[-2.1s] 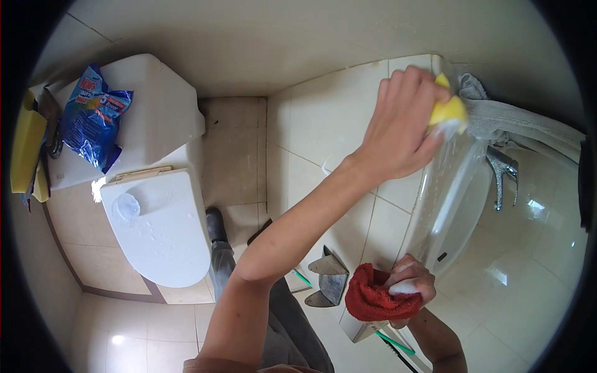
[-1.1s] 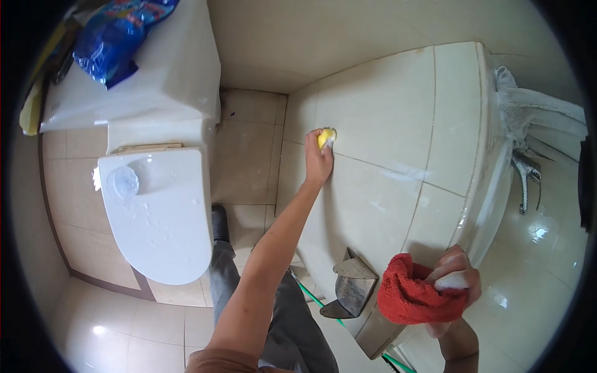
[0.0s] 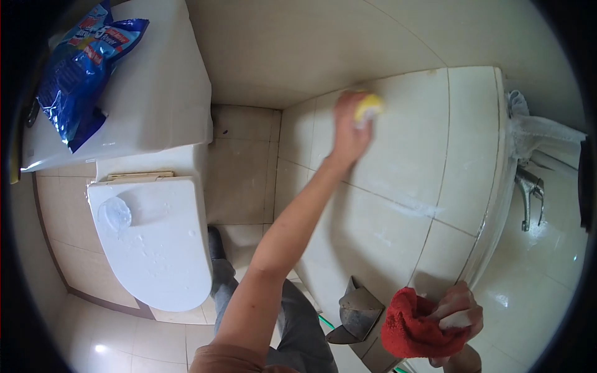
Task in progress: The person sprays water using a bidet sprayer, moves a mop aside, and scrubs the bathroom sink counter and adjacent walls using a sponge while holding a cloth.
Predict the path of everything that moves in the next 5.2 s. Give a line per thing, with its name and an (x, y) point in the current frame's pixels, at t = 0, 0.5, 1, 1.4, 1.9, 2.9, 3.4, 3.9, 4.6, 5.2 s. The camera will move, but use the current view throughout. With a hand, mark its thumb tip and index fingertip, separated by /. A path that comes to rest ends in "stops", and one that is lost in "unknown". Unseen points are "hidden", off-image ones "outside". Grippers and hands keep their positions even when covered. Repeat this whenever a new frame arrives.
yellow soapy sponge: (368, 108) (381, 129) (318, 174) (314, 173) (311, 162) (313, 153) (318, 162) (313, 142) (294, 128) (291, 134)
red cloth: (419, 327) (419, 325) (404, 339) (407, 320) (417, 313) (293, 369) (274, 291) (258, 249) (261, 238) (260, 240)
left hand: (367, 113)/(365, 95) (381, 136)/(375, 119) (319, 177)/(311, 168) (316, 176)/(309, 167) (314, 162)/(308, 157) (314, 156)/(305, 146) (320, 163)/(306, 144) (314, 142)/(306, 129) (296, 130)/(294, 127) (292, 139)/(289, 133)
right hand: (429, 353)/(454, 320) (422, 353)/(448, 322) (411, 360)/(444, 323) (416, 337)/(447, 300) (442, 327)/(449, 309) outside/(307, 370) (278, 294)/(288, 287) (258, 249)/(263, 238) (261, 239)/(265, 229) (260, 241)/(265, 231)

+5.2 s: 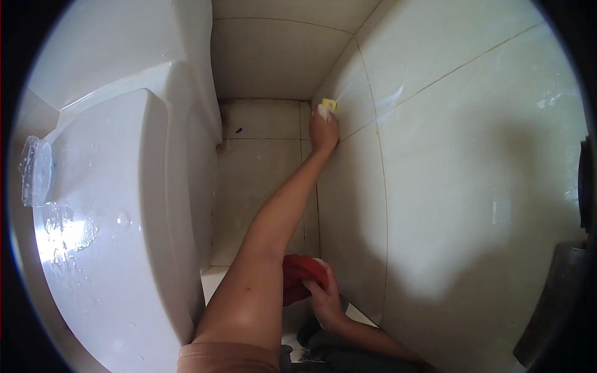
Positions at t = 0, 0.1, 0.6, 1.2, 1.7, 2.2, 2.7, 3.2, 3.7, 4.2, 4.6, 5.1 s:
yellow soapy sponge: (328, 107) (333, 90) (322, 95) (330, 96) (460, 52) (536, 68) (570, 124) hidden hidden hidden hidden hidden
red cloth: (303, 276) (303, 275) (314, 277) (312, 277) (307, 286) (318, 283) (309, 290) (311, 286) (314, 313) (343, 327) (343, 355) outside
left hand: (331, 113)/(325, 107) (335, 95)/(329, 89) (323, 99)/(318, 95) (329, 95)/(331, 100) (459, 55)/(454, 60) (530, 76)/(531, 52) unknown
right hand: (303, 278)/(311, 260) (306, 278)/(312, 261) (306, 282)/(313, 265) (310, 281)/(314, 264) (309, 288)/(315, 266) (319, 281)/(329, 259) (320, 294)/(335, 271) (323, 291)/(336, 265) (322, 318)/(342, 301) (353, 328)/(374, 312) (356, 352)/(381, 334) outside

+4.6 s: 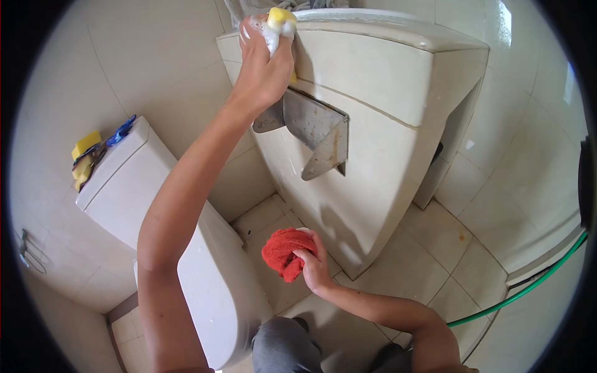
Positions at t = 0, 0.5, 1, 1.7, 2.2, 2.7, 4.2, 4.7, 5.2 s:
yellow soapy sponge: (282, 30) (321, 31) (385, 112) (289, 87) (306, 153) (315, 156) (326, 152) (319, 154) (320, 156)
red cloth: (288, 252) (281, 275) (256, 273) (301, 287) (318, 284) (322, 274) (316, 278) stops
left hand: (289, 32)/(274, 17) (323, 30)/(302, 31) (383, 143)/(386, 113) (294, 98)/(286, 78) (309, 159)/(294, 152) (314, 157)/(305, 147) (328, 172)/(323, 153) (319, 177)/(315, 157) (335, 183)/(341, 172)
right hand: (295, 249)/(295, 232) (289, 267)/(286, 251) (265, 282)/(260, 279) (305, 280)/(304, 267) (317, 277)/(317, 264) (324, 269)/(325, 255) (322, 271)/(320, 260) stops

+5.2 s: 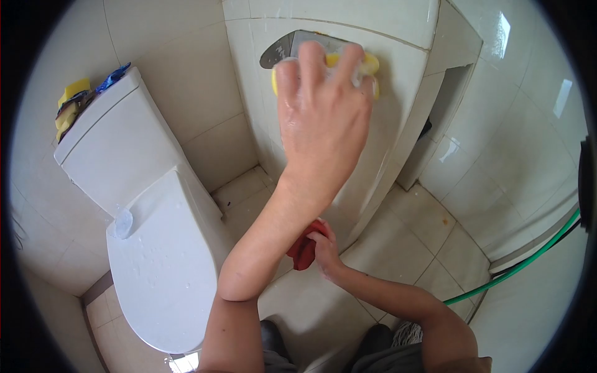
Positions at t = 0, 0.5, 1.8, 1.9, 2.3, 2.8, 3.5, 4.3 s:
yellow soapy sponge: (338, 71) (296, 52) (279, 50) (278, 72) (262, 83) (275, 48) (277, 52) (278, 84)
red cloth: (307, 245) (308, 223) (289, 185) (292, 185) (290, 195) (275, 194) (276, 196) (311, 234)
left hand: (351, 99)/(357, 89) (286, 49)/(280, 35) (282, 70)/(283, 50) (275, 95)/(283, 77) (260, 93)/(265, 75) (267, 44)/(276, 38) (271, 47)/(279, 40) (280, 88)/(271, 79)
right hand: (309, 232)/(308, 221) (311, 216)/(310, 200) (302, 177)/(299, 161) (305, 176)/(302, 160) (303, 187)/(299, 169) (284, 184)/(284, 169) (283, 185)/(287, 173) (320, 230)/(315, 214)

